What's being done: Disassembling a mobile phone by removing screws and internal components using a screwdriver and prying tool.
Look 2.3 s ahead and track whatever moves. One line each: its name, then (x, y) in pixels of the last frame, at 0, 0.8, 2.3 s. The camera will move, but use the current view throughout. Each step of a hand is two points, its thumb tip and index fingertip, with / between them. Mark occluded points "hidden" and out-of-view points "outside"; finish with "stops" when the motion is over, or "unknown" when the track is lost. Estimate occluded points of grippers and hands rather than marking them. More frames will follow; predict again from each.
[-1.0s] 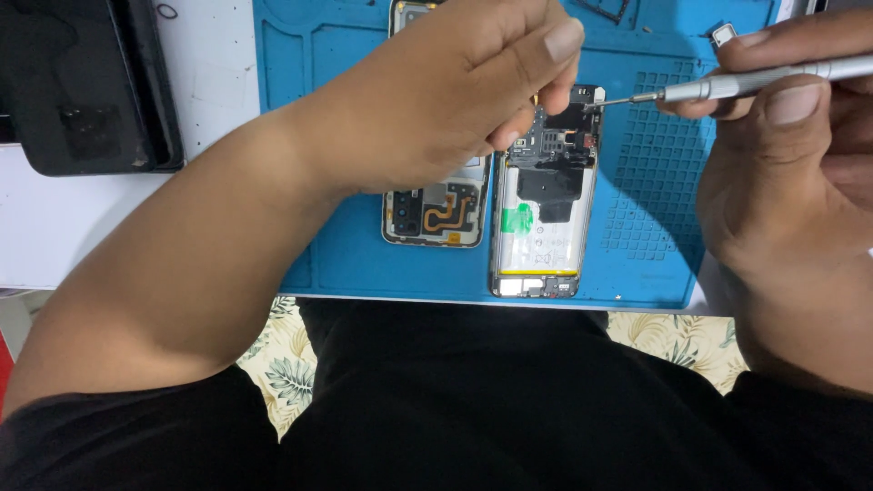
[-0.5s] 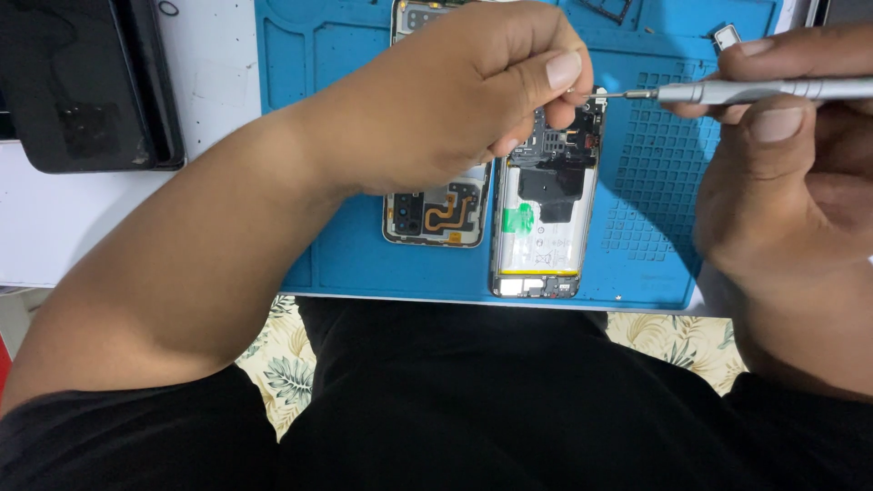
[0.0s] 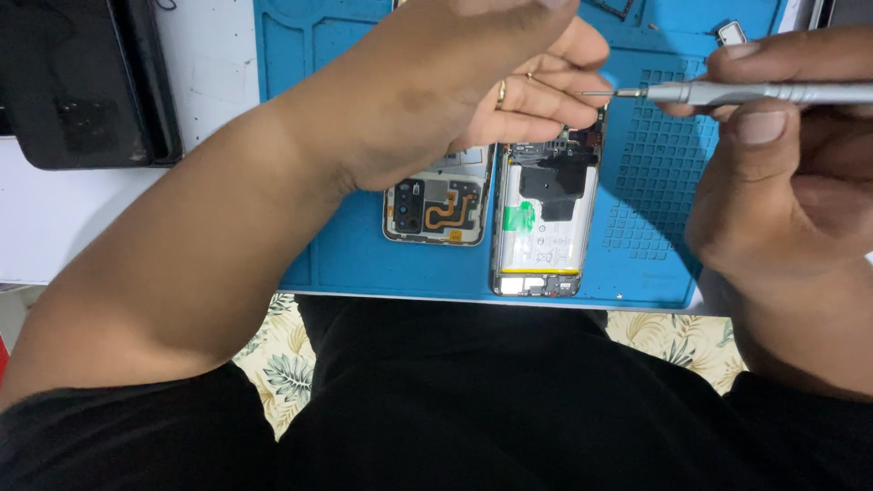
silver precision screwdriver: (750, 93) (729, 98) (750, 102)
left hand: (565, 4)/(595, 55) (579, 11)/(633, 47) (575, 90)/(574, 144)
right hand: (760, 106)/(730, 56) (721, 95)/(703, 76) (776, 118)/(748, 78)

